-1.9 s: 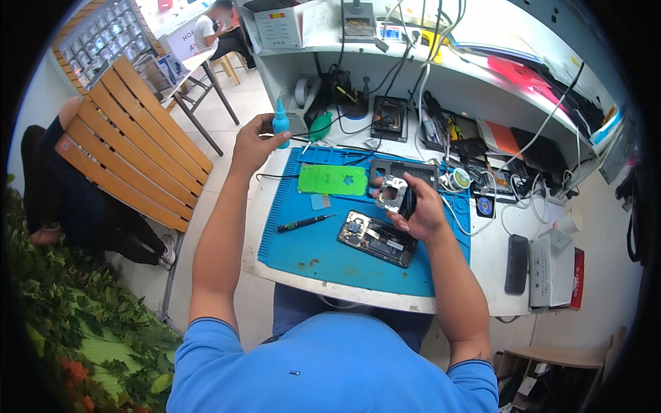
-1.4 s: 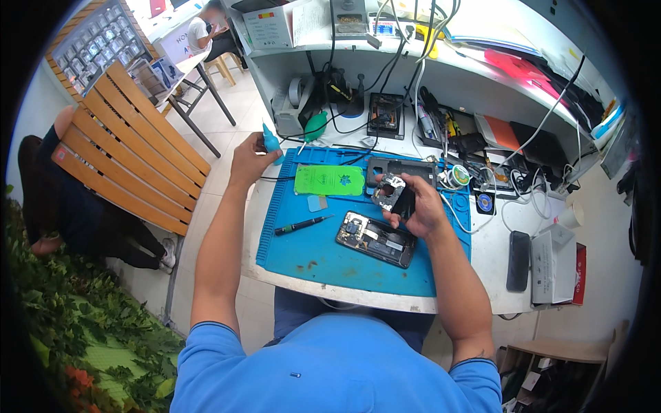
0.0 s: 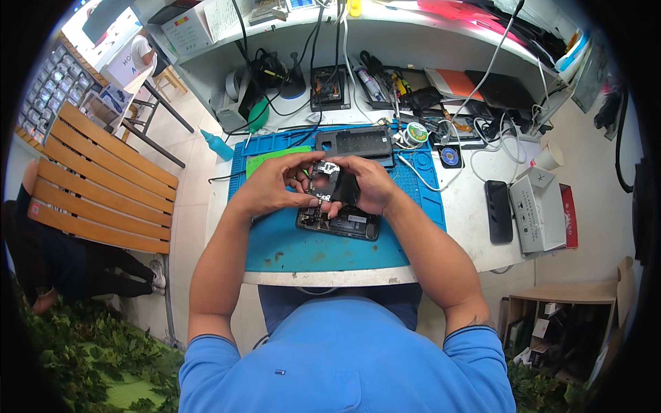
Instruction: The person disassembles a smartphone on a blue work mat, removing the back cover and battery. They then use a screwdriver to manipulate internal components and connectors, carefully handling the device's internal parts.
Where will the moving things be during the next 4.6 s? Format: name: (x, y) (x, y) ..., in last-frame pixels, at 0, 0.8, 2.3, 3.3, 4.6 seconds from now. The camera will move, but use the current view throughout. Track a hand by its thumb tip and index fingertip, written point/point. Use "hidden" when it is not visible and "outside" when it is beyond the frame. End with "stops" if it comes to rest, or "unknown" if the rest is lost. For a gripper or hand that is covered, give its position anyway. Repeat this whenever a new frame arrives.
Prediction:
black and silver phone inner cover plate: (333, 183) (341, 155) (346, 144) (348, 145) (337, 161)
left hand: (316, 205)/(323, 157) (328, 178)/(334, 137) (334, 146)/(324, 115) (334, 149)/(328, 116) (321, 165)/(346, 122)
right hand: (342, 155)/(319, 165) (337, 156)/(333, 151) (335, 148)/(333, 139) (336, 148)/(332, 147) (329, 166)/(328, 151)

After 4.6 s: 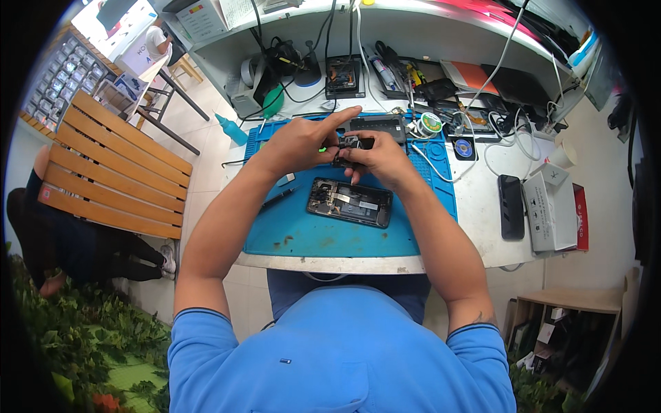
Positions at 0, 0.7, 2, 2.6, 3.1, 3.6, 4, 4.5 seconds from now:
black and silver phone inner cover plate: (349, 148) (350, 154) (371, 128) (373, 127) (367, 117) (369, 128) stops
left hand: (334, 150)/(359, 109) (326, 162)/(358, 117) (336, 151)/(354, 109) (338, 118)/(340, 101) (345, 111)/(345, 102) (349, 120)/(346, 110) (317, 123)/(315, 114) (300, 206)/(303, 183)
right hand: (341, 152)/(341, 137) (336, 163)/(334, 149) (377, 126)/(380, 111) (364, 130)/(365, 109) (387, 111)/(391, 102) (396, 108)/(396, 102) (358, 164)/(360, 149) (353, 219)/(352, 182)

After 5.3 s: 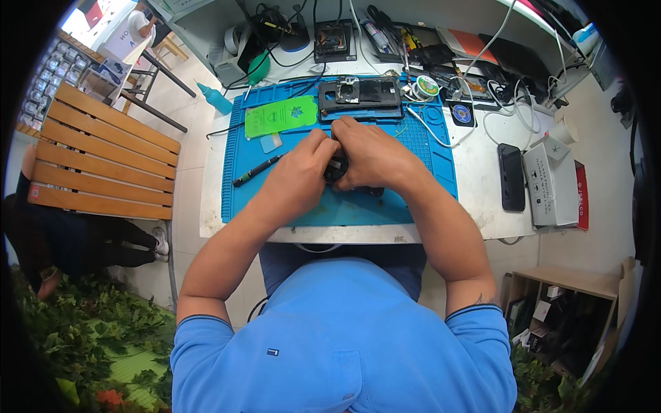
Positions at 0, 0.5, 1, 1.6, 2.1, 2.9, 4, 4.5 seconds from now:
opened smartphone with exposed battery: (342, 170) (339, 169) (341, 172) (320, 133) (315, 135) (332, 123) (328, 136) (328, 140)
left hand: (318, 172)/(335, 150) (315, 169)/(324, 150) (280, 159)/(274, 143) (305, 148)/(301, 129) (299, 144)/(300, 127) (302, 125)/(298, 104) (306, 112)/(328, 82) (312, 115)/(335, 87)
right hand: (343, 186)/(341, 143) (340, 185)/(340, 144) (339, 183)/(336, 146) (330, 122)/(332, 115) (329, 128)/(324, 123) (362, 87)/(311, 104) (354, 90)/(305, 121) (348, 93)/(306, 126)

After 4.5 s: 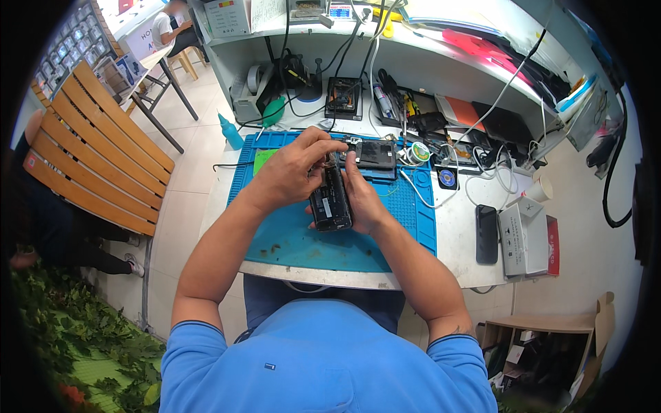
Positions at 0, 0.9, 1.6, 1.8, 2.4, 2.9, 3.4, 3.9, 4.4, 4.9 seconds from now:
opened smartphone with exposed battery: (329, 192) (330, 201) (330, 201) (330, 201) (336, 201) (351, 171) (386, 155) (380, 154) (360, 156) (359, 156)
left hand: (320, 169)/(345, 148) (312, 180)/(329, 169) (317, 174)/(329, 166) (319, 174)/(328, 165) (318, 176)/(334, 165) (289, 228)/(287, 223) (296, 228)/(294, 223) (332, 164)/(331, 158) (336, 115)/(341, 106) (343, 114)/(346, 108)
right hand: (354, 153)/(311, 176) (351, 159)/(311, 188) (363, 148)/(312, 187) (364, 148)/(311, 185) (354, 154)/(316, 184) (389, 135)/(337, 154) (421, 123)/(370, 139) (415, 127)/(365, 137) (400, 138)/(349, 142) (394, 143)/(349, 142)

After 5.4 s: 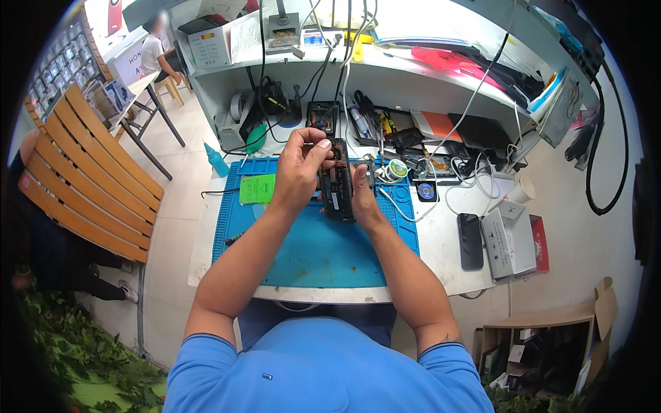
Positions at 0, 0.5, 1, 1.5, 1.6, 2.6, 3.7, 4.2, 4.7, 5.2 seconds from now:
opened smartphone with exposed battery: (336, 181) (335, 181) (335, 179) (335, 179) (334, 178) (329, 192) (324, 188) stops
left hand: (323, 143)/(324, 136) (314, 142)/(319, 138) (304, 138)/(311, 133) (301, 142)/(304, 136) (302, 144)/(304, 138) (314, 172)/(314, 153) (285, 148)/(291, 138) stops
right hand: (365, 164)/(325, 166) (351, 163)/(324, 171) (331, 181)/(326, 165) (331, 185)/(326, 164) (332, 186)/(326, 164) (342, 184)/(319, 174) (337, 186)/(315, 172) stops

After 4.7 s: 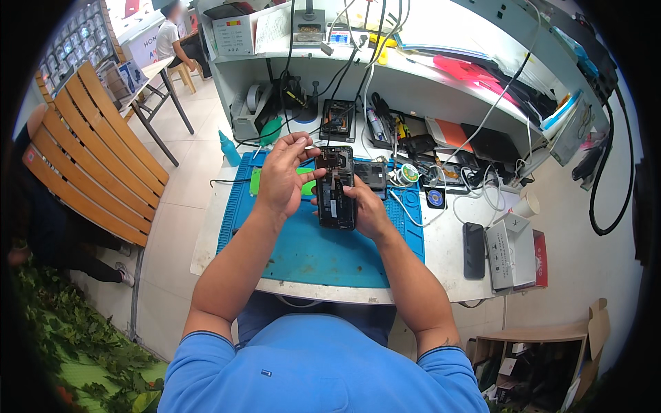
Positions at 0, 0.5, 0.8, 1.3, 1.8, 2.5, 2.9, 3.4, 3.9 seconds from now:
left hand: (299, 140)/(306, 136) (304, 142)/(312, 136) (304, 143)/(312, 135) (298, 141)/(307, 136) (301, 142)/(307, 138) (317, 166)/(327, 146) (303, 160)/(304, 148) stops

